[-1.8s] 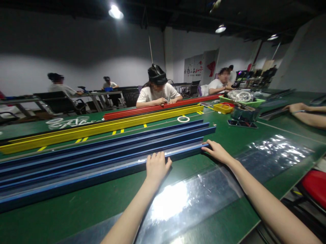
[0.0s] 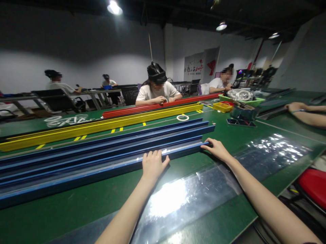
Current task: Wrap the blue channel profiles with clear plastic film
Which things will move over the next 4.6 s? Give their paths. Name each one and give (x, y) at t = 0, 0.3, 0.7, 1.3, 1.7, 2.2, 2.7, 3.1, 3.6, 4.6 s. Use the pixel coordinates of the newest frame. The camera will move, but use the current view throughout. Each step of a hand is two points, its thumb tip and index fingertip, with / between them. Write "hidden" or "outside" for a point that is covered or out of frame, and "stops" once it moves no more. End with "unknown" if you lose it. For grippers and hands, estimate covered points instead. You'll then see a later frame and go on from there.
left hand: (167, 156)/(161, 157) (166, 156)/(161, 157) (165, 155)/(161, 157) (161, 154)/(164, 152) (159, 155)/(167, 149) (160, 153)/(167, 148) (160, 153)/(167, 147) (161, 154)/(168, 148) (160, 155)/(167, 149) (167, 156)/(166, 154)
right hand: (202, 146)/(205, 145) (201, 146)/(205, 146) (202, 146)/(205, 146) (208, 139)/(210, 140) (209, 140)/(211, 141) (207, 143)/(209, 143) (207, 143)/(209, 142) (206, 143)/(208, 143) (206, 144)/(207, 143) (204, 147)/(202, 145)

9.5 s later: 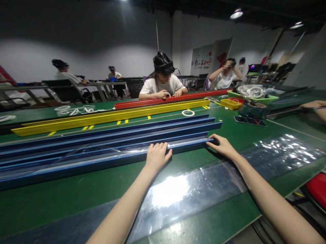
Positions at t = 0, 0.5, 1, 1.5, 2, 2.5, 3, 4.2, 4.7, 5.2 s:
blue channel profile: (121, 156) (120, 156) (120, 155) (120, 156) (118, 157) (112, 159) stops
narrow clear plastic film strip: (130, 150) (129, 151) (128, 151) (127, 151) (120, 152) (112, 154) (109, 157) (106, 157) stops
left hand: (171, 149)/(166, 149) (170, 149)/(166, 150) (171, 149)/(165, 147) (171, 150)/(162, 149) (162, 152)/(152, 153) (148, 157)/(142, 156) (146, 156)/(142, 158) (143, 158)/(139, 157) (143, 158)/(136, 155) (143, 158)/(135, 155)

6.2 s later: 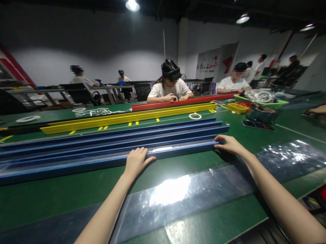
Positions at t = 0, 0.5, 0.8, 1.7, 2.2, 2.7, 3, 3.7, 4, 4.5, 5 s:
blue channel profile: (123, 158) (129, 157) (128, 157) (133, 158) (140, 158) (145, 157) (148, 157) stops
narrow clear plastic film strip: (121, 156) (125, 155) (124, 155) (126, 157) (132, 156) (140, 155) (143, 155) (146, 155) stops
right hand: (214, 145)/(214, 142) (173, 152)/(169, 149) (169, 153)/(164, 154) (196, 151)/(193, 151) (208, 151)/(202, 151) (184, 154)/(184, 154) stops

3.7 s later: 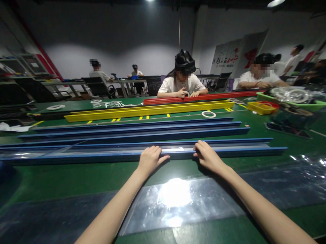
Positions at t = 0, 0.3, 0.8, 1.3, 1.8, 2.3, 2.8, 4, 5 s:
blue channel profile: (158, 152) (158, 152) (158, 152) (158, 152) (158, 151) (160, 154) (169, 155) (173, 155) (174, 155)
narrow clear plastic film strip: (155, 150) (157, 150) (157, 150) (158, 149) (158, 149) (160, 152) (168, 153) (170, 153) (171, 153)
left hand: (169, 156)/(159, 156) (169, 156)/(160, 156) (169, 156)/(159, 156) (169, 156)/(162, 154) (169, 156)/(162, 153) (169, 160)/(160, 156) (161, 160)/(156, 154) (153, 160)/(149, 157) (154, 160)/(149, 158)
right hand: (197, 153)/(195, 154) (197, 153)/(195, 154) (197, 153)/(195, 154) (197, 153)/(195, 154) (197, 153)/(195, 154) (200, 155)/(199, 156) (219, 155)/(217, 156) (193, 156)/(195, 157) (193, 156)/(195, 158)

